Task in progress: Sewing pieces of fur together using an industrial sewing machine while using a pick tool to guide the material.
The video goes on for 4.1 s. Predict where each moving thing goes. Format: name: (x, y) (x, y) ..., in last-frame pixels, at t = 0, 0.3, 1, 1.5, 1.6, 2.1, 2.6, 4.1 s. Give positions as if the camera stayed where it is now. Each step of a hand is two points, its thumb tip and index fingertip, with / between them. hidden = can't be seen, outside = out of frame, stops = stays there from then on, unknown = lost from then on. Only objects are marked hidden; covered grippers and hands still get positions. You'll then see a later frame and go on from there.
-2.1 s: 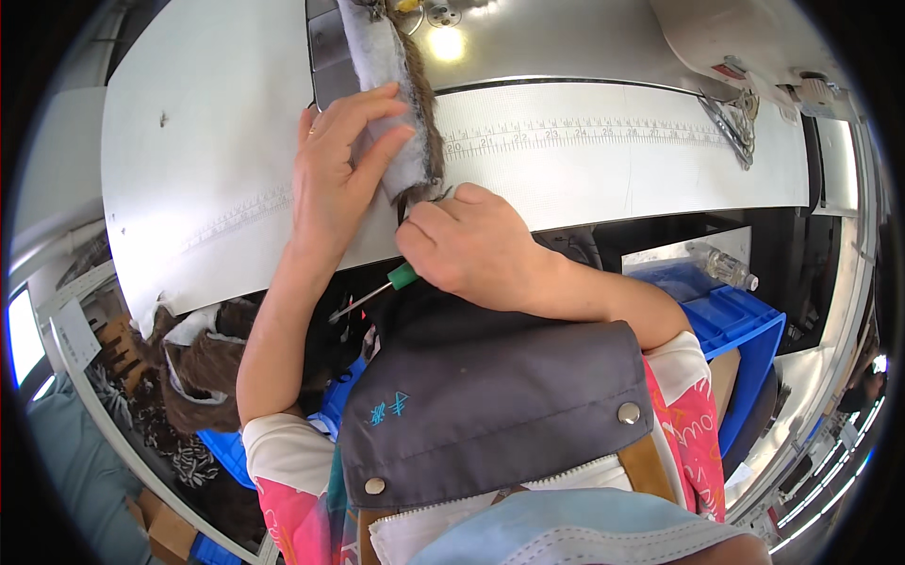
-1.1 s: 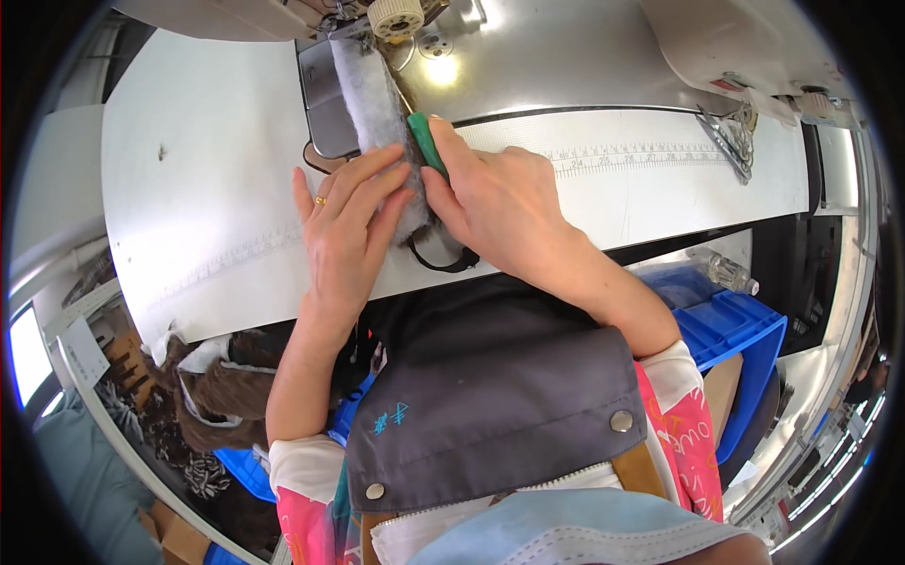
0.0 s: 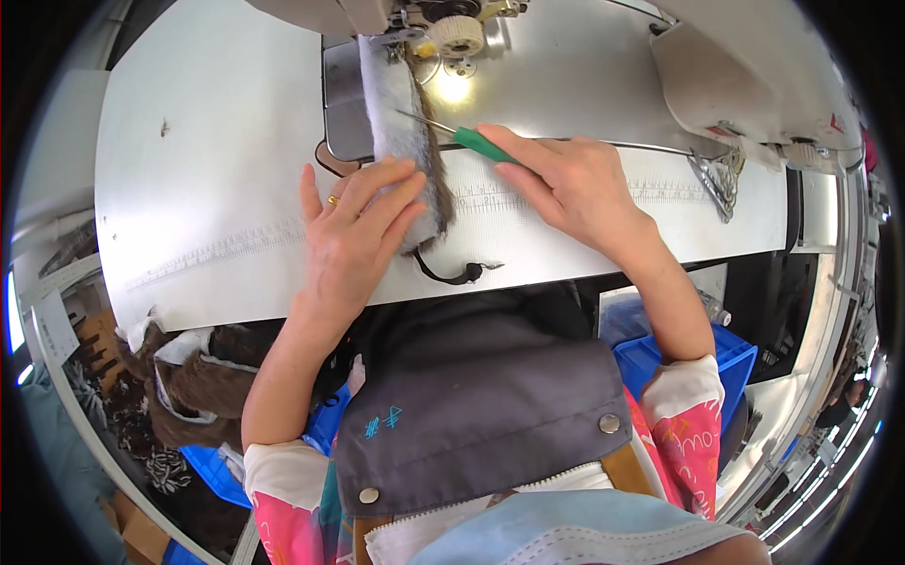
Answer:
green-handled pick tool: (474, 141) (473, 107) (485, 146) (496, 113) (517, 94) (539, 54) (580, 47) (600, 30)
folded fur strip with short black ribbon: (403, 138) (404, 115) (392, 79) (388, 68) (380, 61) hidden hidden hidden
left hand: (412, 207)/(418, 179) (408, 172)/(414, 148) (390, 158)/(401, 143) (380, 101)/(386, 88) (378, 89)/(382, 75) (349, 69)/(354, 57) (252, 43)/(254, 29) (145, 488)/(115, 459)
right hand: (509, 169)/(488, 128) (507, 133)/(485, 95) (517, 168)/(493, 136) (523, 131)/(502, 102) (538, 119)/(520, 87) (559, 78)/(553, 55) (609, 67)/(600, 33) (604, 54)/(600, 26)

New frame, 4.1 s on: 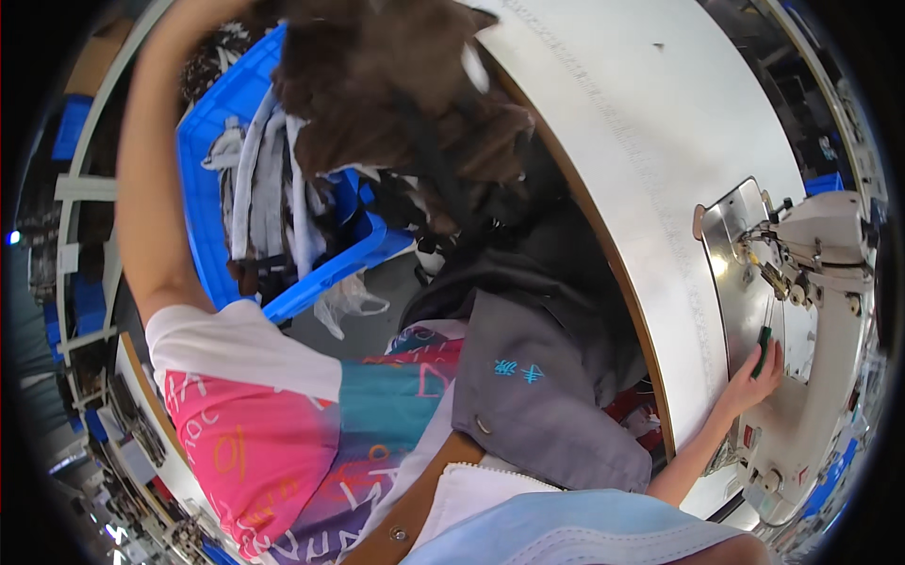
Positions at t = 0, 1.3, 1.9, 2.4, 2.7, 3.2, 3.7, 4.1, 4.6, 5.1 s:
green-handled pick tool: (765, 339) (772, 375) stops
brown fur piece with long black ribbon: (403, 78) (696, 446) (733, 390) (705, 327) (721, 284) (695, 312) (725, 408) (733, 377) (720, 380) (707, 383)
left hand: outside (693, 429)/(692, 429) (750, 383)/(750, 377) (769, 292)/(766, 286) (807, 130)/(806, 129) (852, 281)/(850, 277) (825, 436)/(818, 439) (824, 375)/(818, 373) unknown
right hand: (761, 348)/(773, 339) (714, 471)/(722, 460) (758, 495)/(762, 488) (681, 351)/(698, 328) (661, 395)/(660, 381) (594, 455)/(605, 443) (779, 433)/(790, 406) (769, 443)/(770, 421) (639, 481)/(622, 478) (639, 490)/(634, 483)

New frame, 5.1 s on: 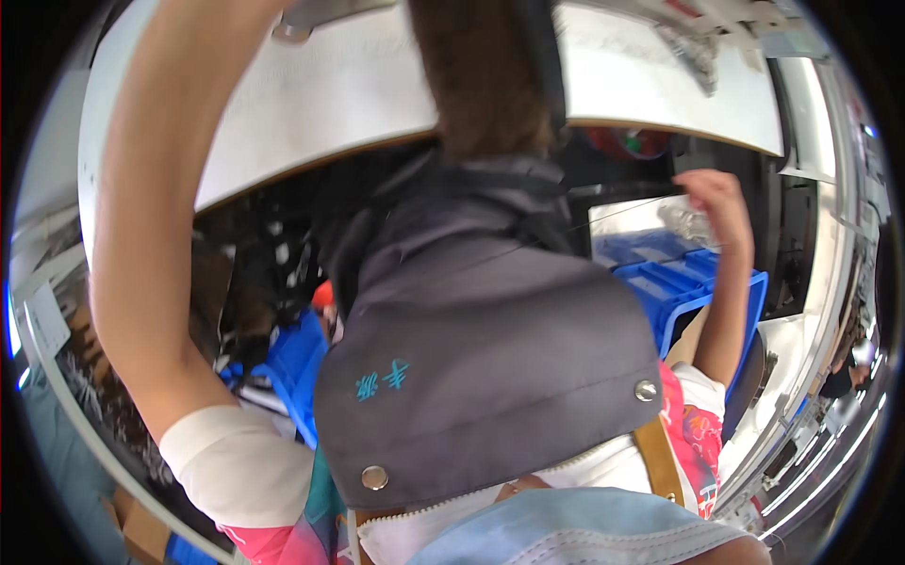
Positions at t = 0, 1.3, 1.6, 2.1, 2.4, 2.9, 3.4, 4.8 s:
brown fur piece with long black ribbon: (484, 64) (507, 31) (498, 46) (500, 46) (530, 29) (438, 123) (407, 133) (395, 150)
metal thread snips: (690, 59) (600, 2) outside (660, 62) stops
right hand: (688, 180)/(676, 180) (566, 3)/outside (561, 2)/outside (640, 73)/(661, 61) (592, 48)/(583, 7) (469, 140)/(471, 70) (420, 194)/(399, 150) (415, 164)/(431, 147)

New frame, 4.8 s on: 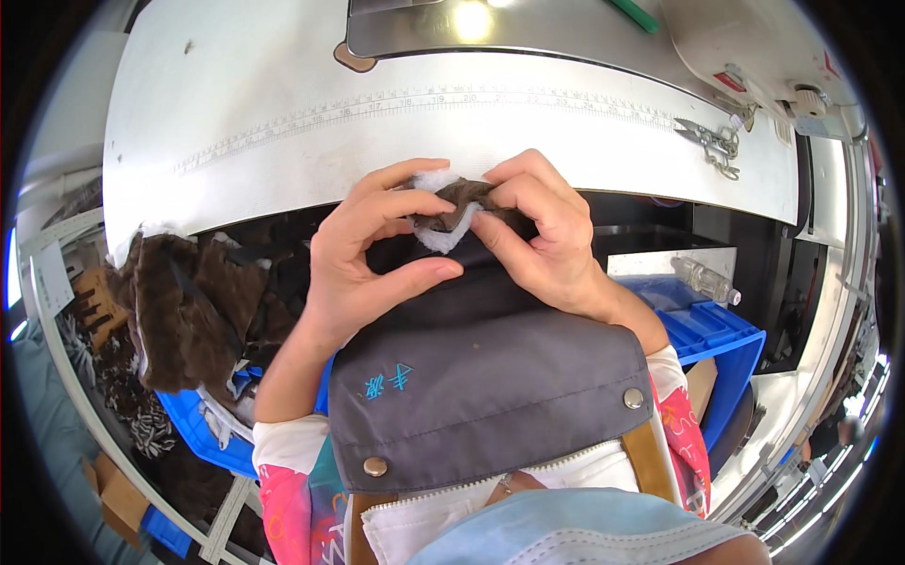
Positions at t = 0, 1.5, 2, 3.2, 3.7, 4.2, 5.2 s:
brown fur piece with long black ribbon: (455, 209) (452, 232) (441, 226) (362, 187) (430, 122) (432, 115) (433, 109)
left hand: (432, 234)/(447, 207) (425, 227)/(416, 205) (432, 234)/(434, 202) (318, 58)/(328, 49) (416, 6)/(415, 6) outside/(399, 1) outside
right hand: (471, 222)/(490, 212) (457, 244)/(455, 219) (454, 243)/(458, 220) (373, 122)/(316, 101) (447, 49)/(436, 32) (443, 36)/(441, 26) (447, 31)/(441, 25)

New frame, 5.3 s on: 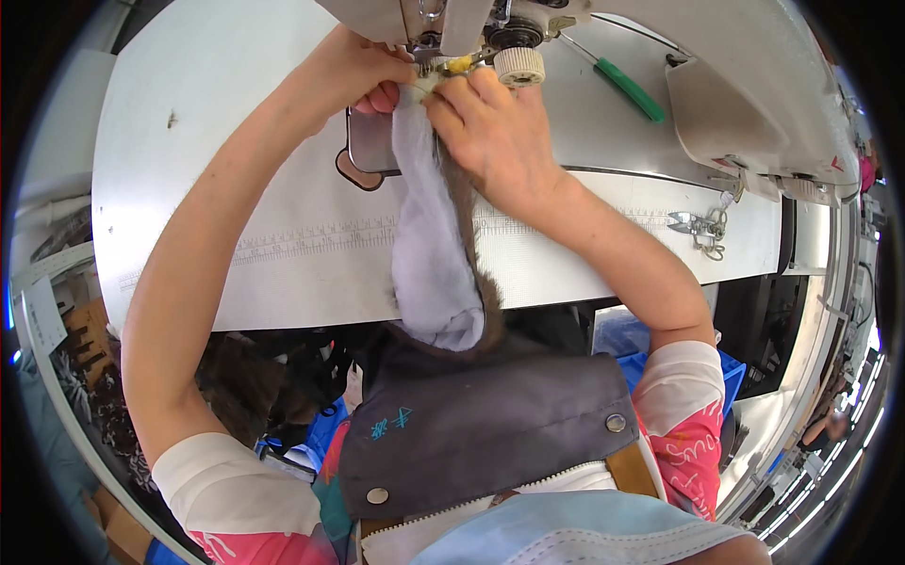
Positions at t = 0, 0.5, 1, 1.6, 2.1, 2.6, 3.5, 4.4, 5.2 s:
green-handled pick tool: (615, 78) (615, 78) (615, 78) (615, 78) (615, 78) (615, 78) (615, 78) (460, 153) (454, 162)
brown fur piece with long black ribbon: (440, 226) (441, 225) (428, 255) (426, 279) (415, 302) (424, 297) (434, 265) stops
metal thread snips: (696, 225) (696, 225) (696, 225) (696, 225) (696, 225) (696, 225) (701, 232) (727, 239) (727, 239)
small silver scissors: (708, 242) (708, 242) (708, 242) (708, 242) (708, 242) (708, 242) (724, 234) (746, 223) (746, 223)
left hand: (423, 68)/(408, 84) (405, 54)/(391, 70) (439, 312)/(418, 285) (414, 344)/(418, 327) (420, 366)/(433, 345) (431, 371)/(413, 386) (423, 211)/(430, 162) stops
right hand: (451, 128)/(444, 122) (452, 113)/(448, 105) (431, 344)/(444, 341) (458, 383)/(456, 375) (415, 134)/(406, 148) (418, 336)/(403, 332) (683, 226)/(683, 203) (492, 206)/(507, 185) (478, 214)/(478, 152)

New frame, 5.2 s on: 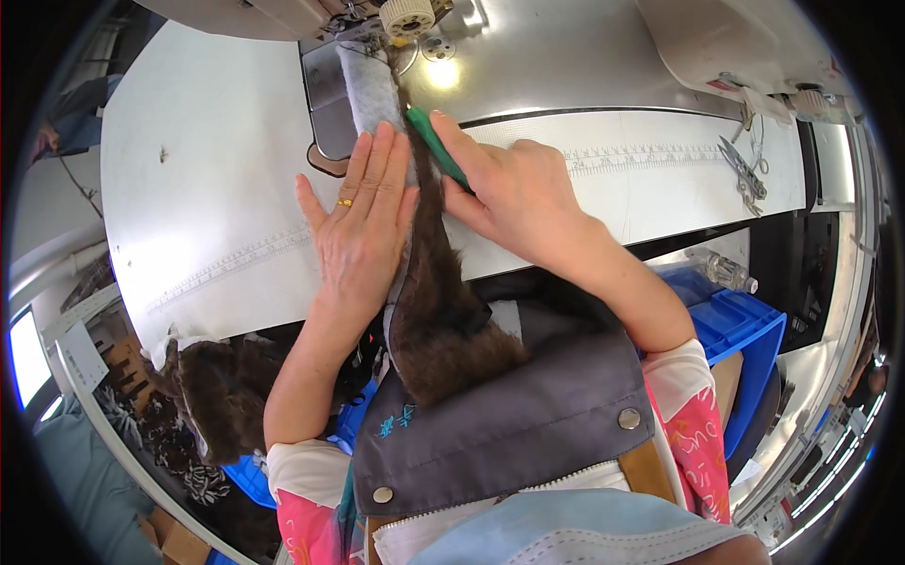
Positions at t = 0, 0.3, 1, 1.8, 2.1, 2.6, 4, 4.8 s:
green-handled pick tool: (428, 134) (454, 183) (442, 138) (510, 132) (464, 153) (476, 217) (468, 152) (465, 295)
brown fur piece with long black ribbon: (421, 247) (422, 245) (426, 246) (428, 222) (422, 218) (415, 219) (410, 206) (410, 202)
left hand: (406, 189)/(400, 139) (403, 188)/(399, 137) (404, 188)/(399, 139) (400, 149)/(400, 106) (394, 140)/(393, 102) (400, 174)/(399, 134) (384, 120)/(388, 85) (380, 149)/(387, 98)
right hand: (457, 181)/(439, 118) (489, 214)/(467, 166) (470, 177)/(462, 128) (544, 174)/(531, 126) (493, 196)/(486, 145) (508, 243)/(485, 195) (494, 186)/(470, 137) (468, 297)/(468, 280)

